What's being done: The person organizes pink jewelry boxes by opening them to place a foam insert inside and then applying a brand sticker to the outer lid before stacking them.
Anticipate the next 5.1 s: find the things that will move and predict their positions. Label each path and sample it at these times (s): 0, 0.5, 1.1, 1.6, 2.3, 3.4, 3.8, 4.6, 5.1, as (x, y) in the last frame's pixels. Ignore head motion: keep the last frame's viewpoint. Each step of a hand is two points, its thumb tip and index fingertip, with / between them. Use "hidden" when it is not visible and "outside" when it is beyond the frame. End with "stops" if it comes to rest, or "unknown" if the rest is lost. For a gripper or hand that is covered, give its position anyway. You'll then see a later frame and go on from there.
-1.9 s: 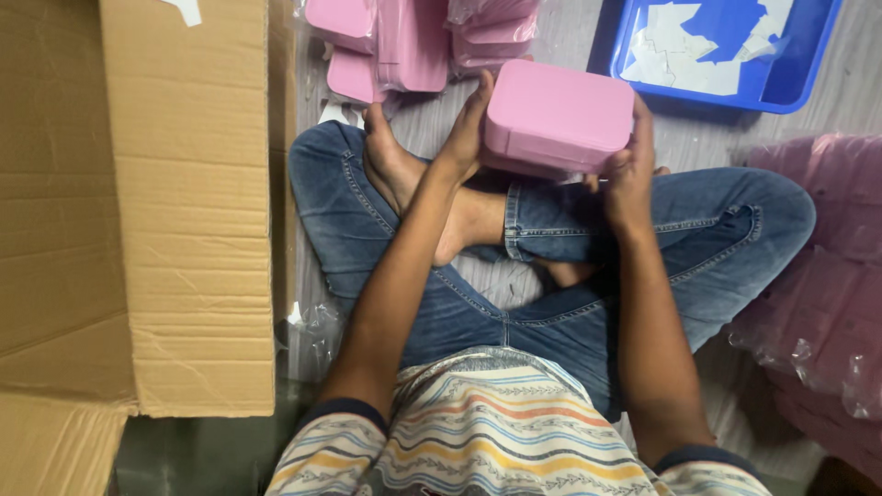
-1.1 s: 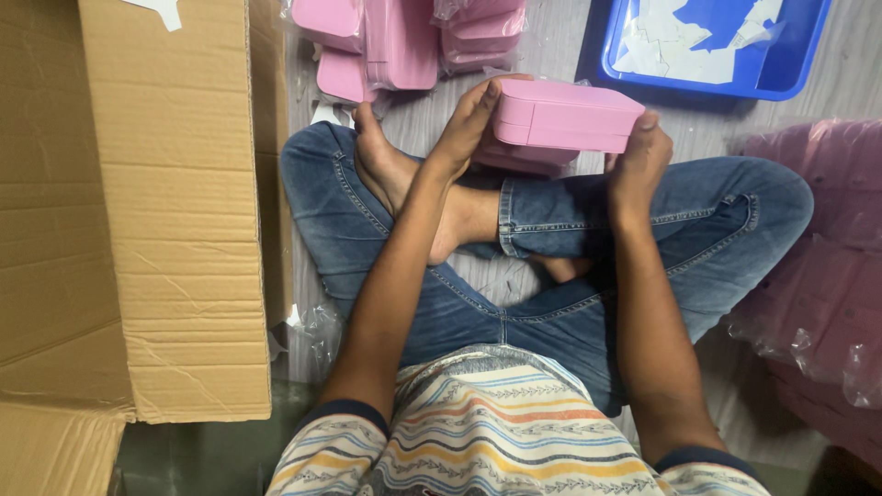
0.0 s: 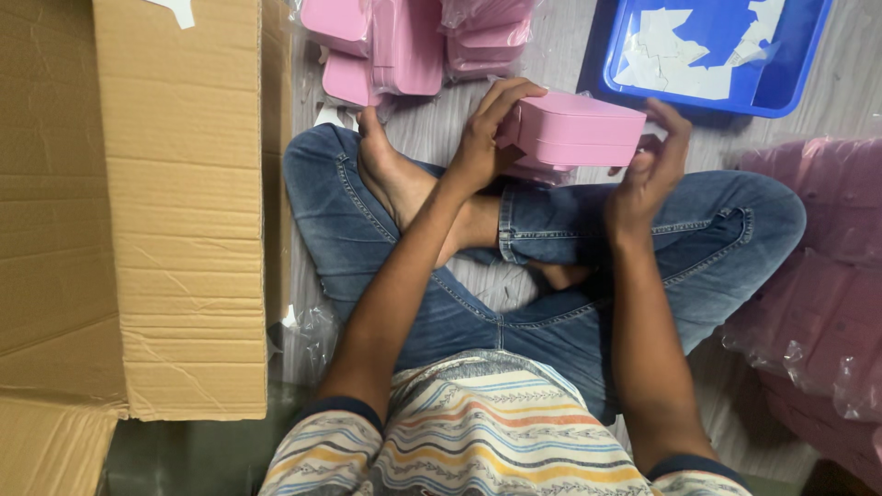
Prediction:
pink jewelry box: (579, 130) (571, 119) (579, 118) (585, 125) (565, 123) (545, 115) (541, 118) (540, 133) (548, 131)
left hand: (541, 145)/(539, 90) (539, 137)/(496, 70) (542, 153)/(523, 86) (546, 173)/(526, 86) (492, 106)/(525, 85) (525, 163)/(494, 62) (525, 164)/(494, 64) (512, 184)/(500, 78) (511, 184)/(499, 71)
right hand: (642, 151)/(645, 108) (577, 147)/(625, 106) (608, 148)/(635, 100) (677, 137)/(641, 95) (611, 142)/(620, 119) (539, 163)/(548, 146) (550, 163)/(538, 152) (632, 4)/(636, 15) (553, 192)/(569, 126)

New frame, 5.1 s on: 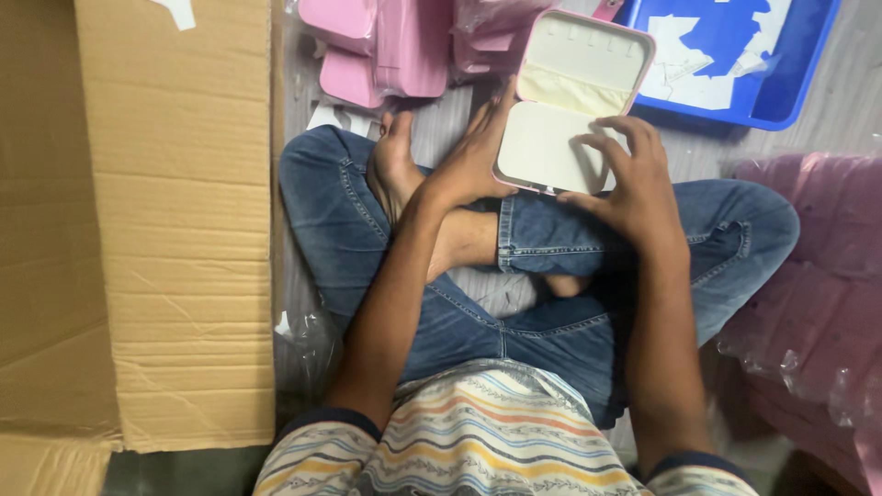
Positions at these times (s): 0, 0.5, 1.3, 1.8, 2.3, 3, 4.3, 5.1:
cream divider insert: hidden hidden (575, 135) (580, 154) (563, 159) (563, 155) (564, 143) (567, 138)
right hand: (562, 204)/(581, 138) (604, 186)/(612, 123) (561, 181)/(575, 164) (626, 124)/(642, 119) (575, 156)/(598, 148) (601, 137)/(615, 133) (571, 147)/(572, 145) (573, 144)/(570, 139)

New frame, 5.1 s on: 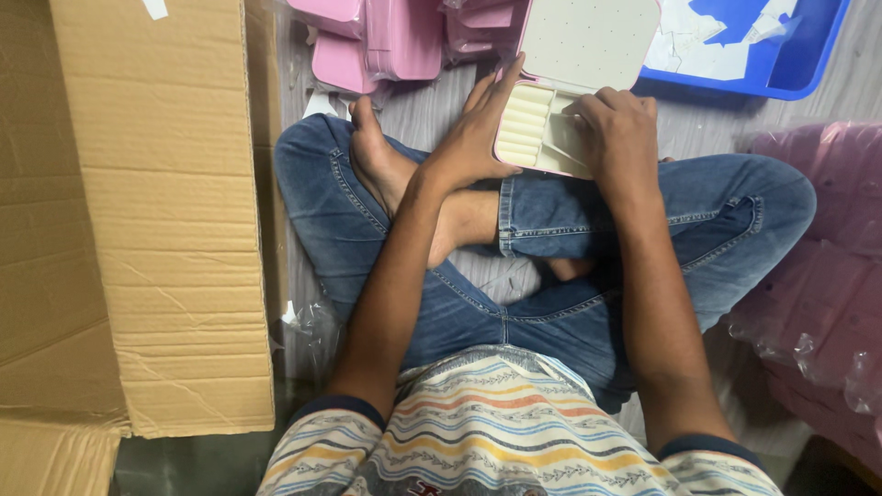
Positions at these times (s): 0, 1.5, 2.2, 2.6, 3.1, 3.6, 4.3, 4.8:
right hand: (576, 123)/(572, 118) (577, 150)/(581, 149) (576, 154)/(580, 153) (579, 155)/(581, 153) (577, 168)/(584, 154) (586, 167)/(593, 163) (623, 44)/(667, 11) (594, 173)/(596, 134)

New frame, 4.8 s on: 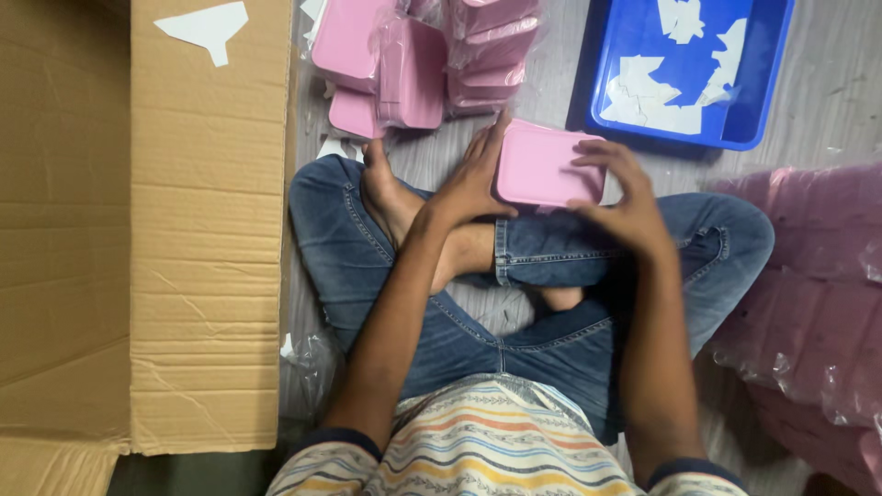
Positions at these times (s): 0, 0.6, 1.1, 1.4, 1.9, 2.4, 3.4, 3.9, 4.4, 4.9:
left hand: (516, 217)/(498, 107) (518, 217)/(509, 118) (519, 174)/(488, 118) (512, 159)/(492, 125) (489, 127)/(487, 109) (496, 132)/(493, 115) (492, 136)/(486, 117) (496, 137)/(489, 116) (495, 134)/(494, 117) (483, 122)/(480, 112)
right hand: (577, 201)/(576, 169) (534, 211)/(546, 150) (581, 172)/(621, 138) (579, 158)/(615, 130) (562, 284)/(602, 235) (566, 218)/(597, 181) (579, 169)/(594, 151) (617, 183)/(626, 169) (758, 116)/(765, 106) (644, 103)/(663, 73)

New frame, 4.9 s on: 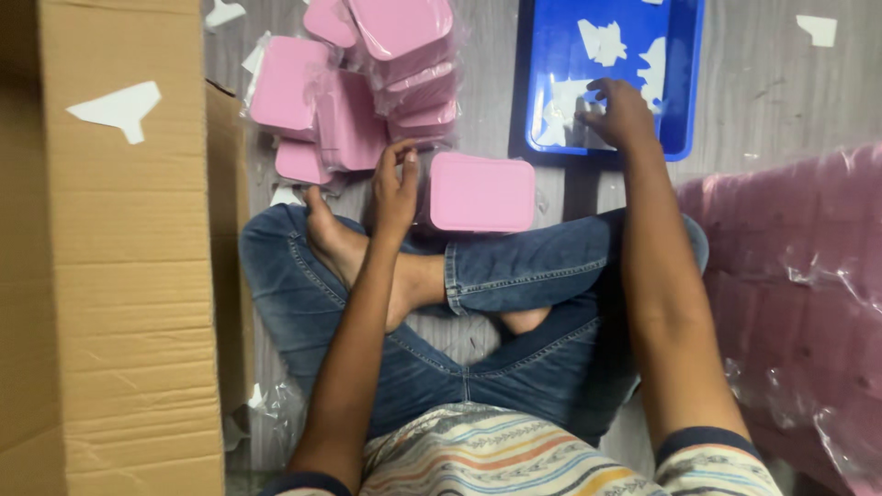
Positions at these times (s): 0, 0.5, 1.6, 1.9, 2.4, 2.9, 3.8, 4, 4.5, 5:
left hand: (412, 155)/(410, 143) (416, 158)/(412, 144) (421, 161)/(416, 145) (422, 163)/(416, 146) (449, 175)/(453, 157) (471, 179)/(484, 158) (481, 188)/(492, 163) stops
right hand: (579, 116)/(593, 86) (571, 113)/(582, 90) (567, 130)/(570, 94) (564, 132)/(572, 107) (560, 150)/(571, 148) (481, 188)/(496, 175) (484, 189)/(498, 179) (485, 188)/(497, 179) stops

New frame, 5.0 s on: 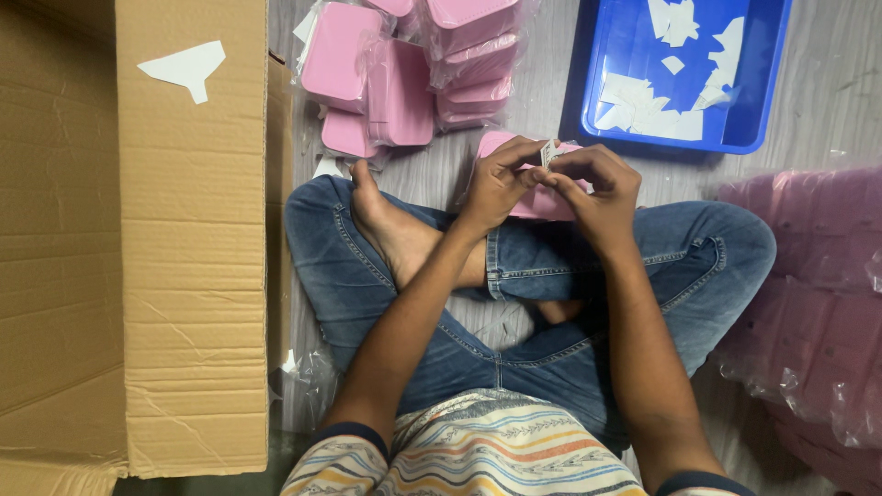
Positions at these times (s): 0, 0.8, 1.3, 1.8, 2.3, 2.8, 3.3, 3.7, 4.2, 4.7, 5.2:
clear brand logo sticker: (549, 153) (550, 154) (554, 155) (599, 150) (539, 188) (542, 185) (543, 184) (538, 188) stops
white sticker backing paper: (549, 153) (549, 154) (549, 154) (435, 138) (445, 164) stops
left hand: (542, 173)/(551, 143) (544, 171)/(553, 143) (546, 171)/(551, 143) (448, 155)/(448, 124) (523, 188)/(524, 157) (526, 186)/(525, 162) (516, 187)/(515, 180) (519, 194)/(513, 163) (518, 194)/(518, 162) stops
right hand: (547, 172)/(557, 166) (551, 173)/(558, 167) (561, 166)/(564, 168) (609, 151)/(613, 158) (545, 204)/(555, 188) (567, 191)/(574, 190) (569, 191)/(570, 188) (562, 193)/(580, 164) stops

